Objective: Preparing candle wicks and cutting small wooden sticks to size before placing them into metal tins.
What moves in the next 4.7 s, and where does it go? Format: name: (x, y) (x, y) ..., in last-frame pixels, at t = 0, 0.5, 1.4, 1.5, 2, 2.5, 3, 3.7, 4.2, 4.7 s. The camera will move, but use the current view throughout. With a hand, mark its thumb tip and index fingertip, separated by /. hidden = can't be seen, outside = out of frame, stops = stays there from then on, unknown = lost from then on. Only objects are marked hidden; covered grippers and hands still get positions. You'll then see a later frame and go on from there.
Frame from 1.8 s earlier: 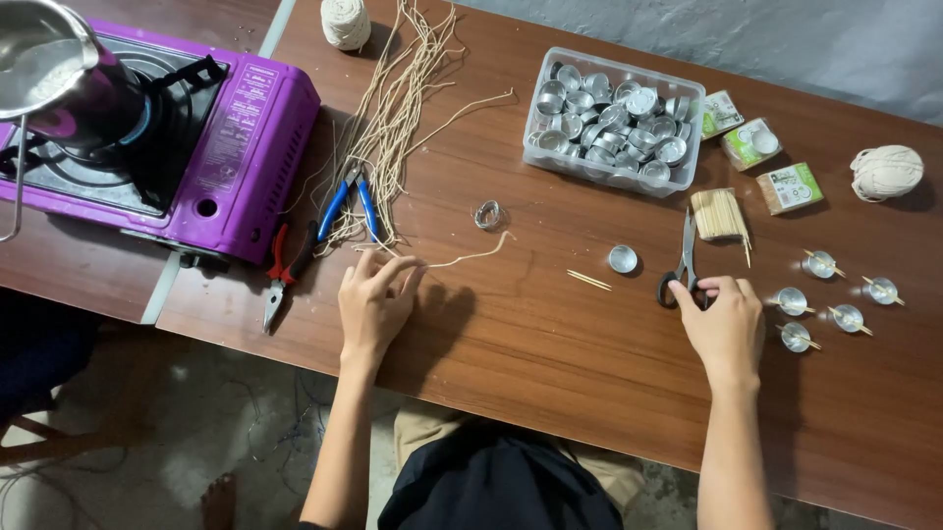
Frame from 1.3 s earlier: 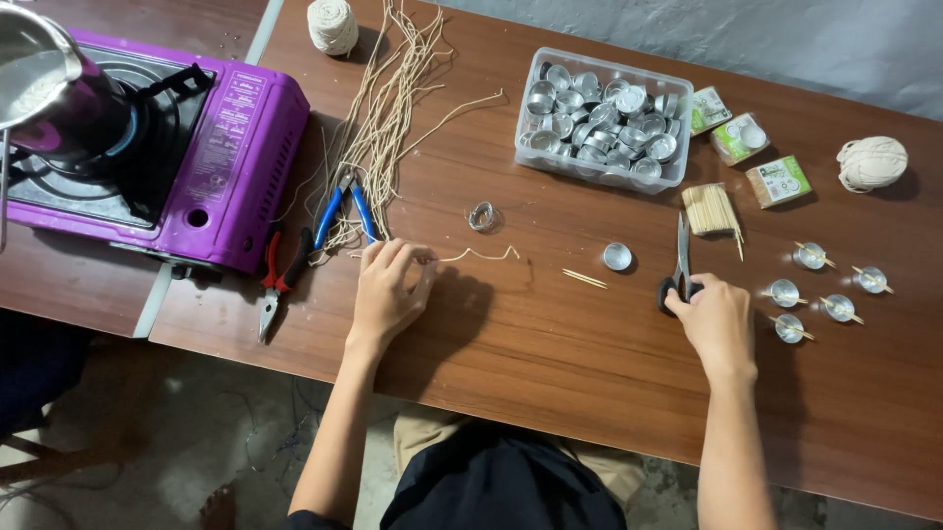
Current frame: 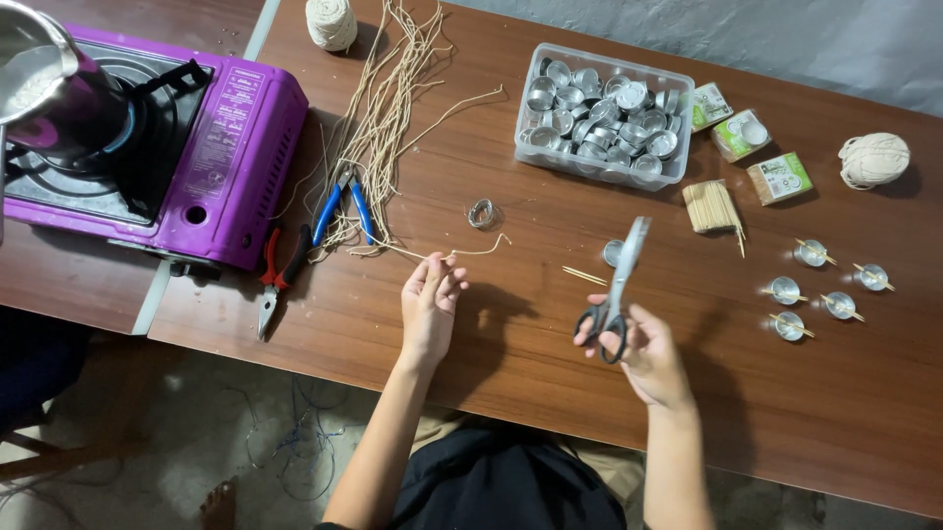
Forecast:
black-handled scissors: (616, 294) (562, 317) (532, 319) (529, 318) (529, 322) (524, 323) (524, 320) (520, 324) (524, 320) (524, 317)
long strand of wick string: (432, 258) (432, 268) (440, 283) (440, 284) (438, 278) (429, 284) stops
left hand: (434, 259)/(443, 252) (447, 259)/(454, 258) (462, 278)/(463, 267) (461, 281)/(464, 269) (486, 275)/(491, 272) (484, 280)/(479, 292) (473, 277)/(473, 286) (499, 277)/(493, 270) stops
right hand: (595, 334)/(592, 295) (572, 347)/(549, 328) (533, 351)/(519, 326) (530, 351)/(515, 327) (525, 354)/(515, 327) (522, 354)/(510, 332) (517, 355)/(511, 331) (511, 363)/(507, 334) (515, 355)/(509, 331) (514, 352)/(512, 330)

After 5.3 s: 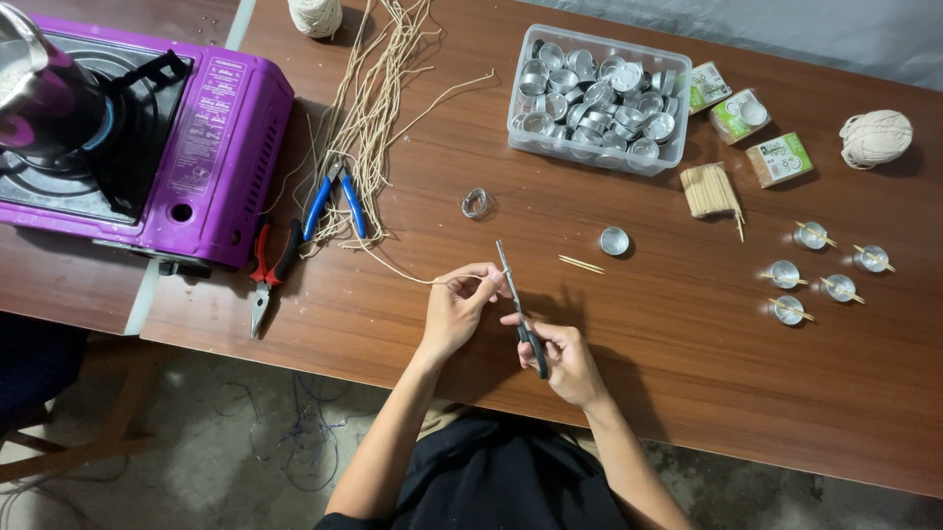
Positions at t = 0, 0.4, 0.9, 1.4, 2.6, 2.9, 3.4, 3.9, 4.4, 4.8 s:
black-handled scissors: (519, 311) (519, 313) (535, 309) (574, 303) (690, 279) (687, 277) (690, 274) (714, 259) stops
long strand of wick string: (418, 281) (419, 280) (406, 281) (396, 262) (353, 280) (321, 298) stops
left hand: (504, 274)/(506, 276) (503, 275)/(507, 277) (481, 268)/(485, 268) (443, 263)/(419, 281) (357, 284)/(343, 268) (301, 283)/(317, 268) (468, 299)/(462, 280) (424, 287)/(416, 272) (531, 279)/(521, 265) (490, 243)/(472, 183)
right hand: (514, 346)/(505, 325) (513, 348)/(506, 326) (519, 346)/(516, 319) (561, 341)/(559, 311) (682, 313)/(706, 288) (682, 311)/(709, 283) (695, 305)/(722, 278) (633, 273)/(633, 256) (596, 257)/(602, 256) (596, 265)/(599, 265)

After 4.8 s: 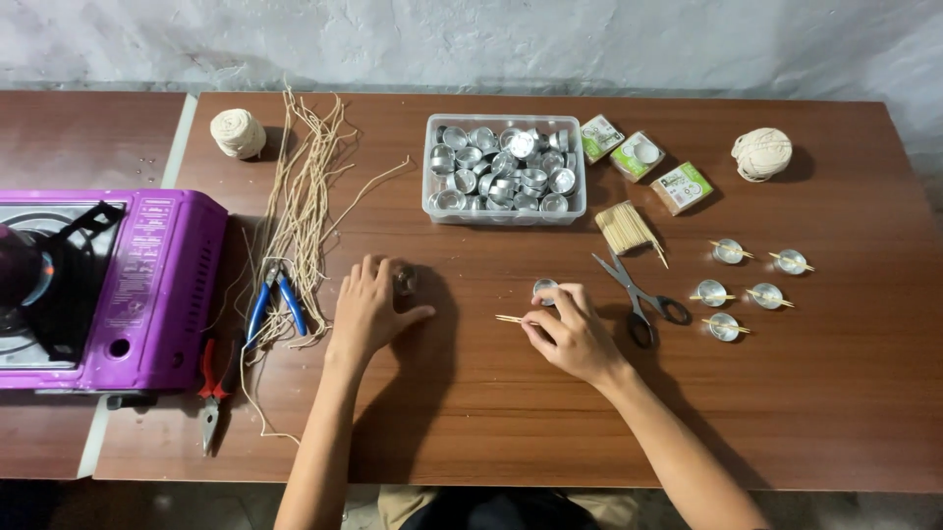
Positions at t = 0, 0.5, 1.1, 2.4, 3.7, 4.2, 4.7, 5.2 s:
small coil of wire: (404, 278) (440, 288) (487, 305) (481, 319) (403, 288) stops
blue-handled wire cutters: (274, 296) (274, 296) (274, 296) (274, 296) (274, 296) (286, 289) (310, 276) (535, 305)
left hand: (425, 318)/(398, 266) (451, 310)/(434, 274) (490, 322)/(484, 284) (501, 317)/(503, 312) (342, 277)/(338, 266) (274, 300)/(255, 304) (289, 276)/(277, 276) (519, 323)/(506, 307)
right hand: (527, 322)/(530, 322) (517, 326)/(518, 320) (543, 303)/(542, 300) (531, 312)/(530, 315) (529, 315)/(528, 307) (530, 315)/(526, 310) (531, 314)/(527, 309) (533, 310)/(516, 300)

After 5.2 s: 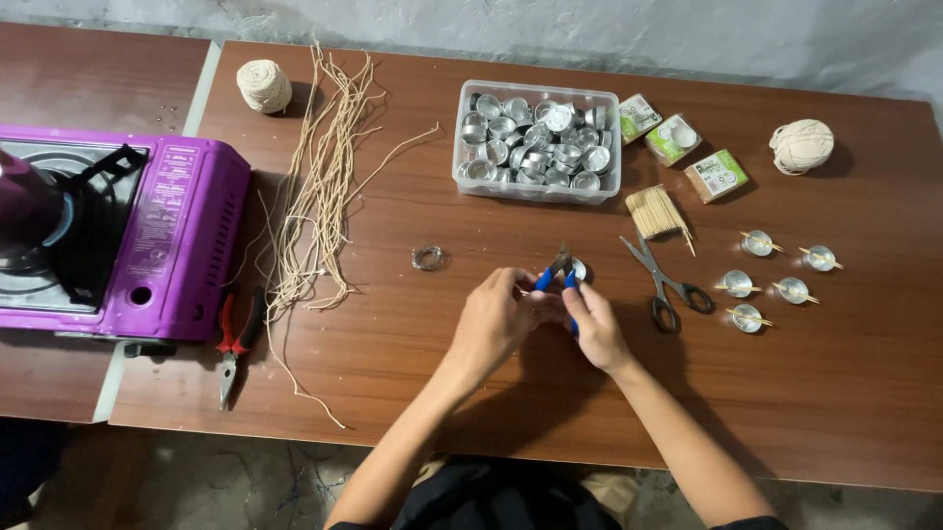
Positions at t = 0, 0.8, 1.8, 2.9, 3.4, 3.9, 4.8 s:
small coil of wire: (427, 258) (462, 235) (503, 258) (512, 268) stops
blue-handled wire cutters: (560, 281) (582, 280) (560, 288) (559, 290) (561, 293) (555, 294) (555, 310)
left hand: (543, 298)/(531, 282) (496, 236)/(494, 231) (525, 260)/(523, 253) (533, 266)/(524, 240) (540, 275)/(534, 246) (538, 268)/(543, 268) (539, 270)/(539, 276)
right hand: (560, 286)/(541, 275) (610, 279)/(560, 256) (555, 296)/(538, 273) (555, 293)/(535, 293) (566, 295)/(547, 317) (564, 294)/(545, 320) (564, 296)/(541, 331)

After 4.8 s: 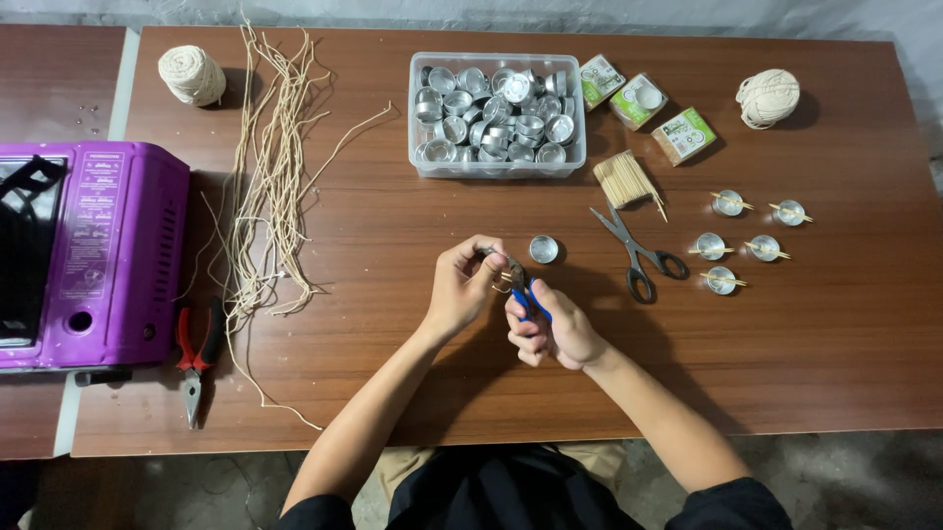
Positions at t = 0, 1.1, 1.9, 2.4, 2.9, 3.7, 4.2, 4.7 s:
small coil of wire: (482, 256) (380, 230) (367, 225) (359, 221) stops
blue-handled wire cutters: (525, 294) (542, 271) (538, 274) (522, 305) (540, 290) (574, 242) (562, 237) (567, 236)
short piece of thin wire: hidden hidden hidden hidden (473, 252) (437, 204) (436, 204) (483, 235)
left hand: (508, 253)/(508, 259) (408, 246)/(378, 233) (411, 223)/(394, 195) (497, 270)/(507, 267) (466, 234)/(476, 240) (445, 215)/(453, 217) (444, 214)/(452, 212) (475, 235)/(478, 233)
right hand: (535, 277)/(516, 314) (539, 274)/(541, 286) (533, 280)/(534, 284) (514, 309)/(513, 307) (541, 296)/(524, 285) (566, 253)/(590, 223) (553, 255)/(581, 221) (554, 252)/(560, 238)

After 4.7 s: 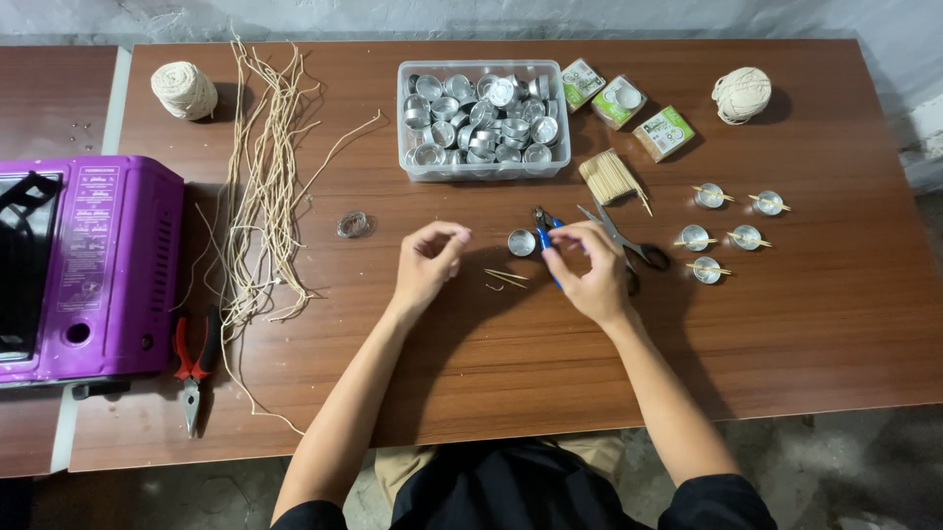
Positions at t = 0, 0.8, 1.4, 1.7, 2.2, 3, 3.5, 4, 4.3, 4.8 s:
short piece of thin wire: (474, 236) (512, 266) (508, 254) (488, 240) hidden hidden hidden hidden hidden hidden
left hand: (466, 235)/(469, 234) (504, 266)/(503, 261) (488, 258)/(489, 255) (475, 247)/(475, 246) (462, 260)/(455, 248) (497, 289)/(490, 278) (495, 287)/(487, 277) (498, 277)/(499, 266) (501, 267)/(501, 250) (508, 266)/(507, 257)
right hand: (543, 248)/(549, 235) (526, 270)/(529, 272) (533, 262)/(538, 259) (514, 285)/(522, 272) (518, 281)/(520, 278) (516, 281)/(521, 276) (517, 285)/(522, 279) (520, 278)/(521, 274) (524, 271)/(523, 268) (519, 273)/(515, 272)

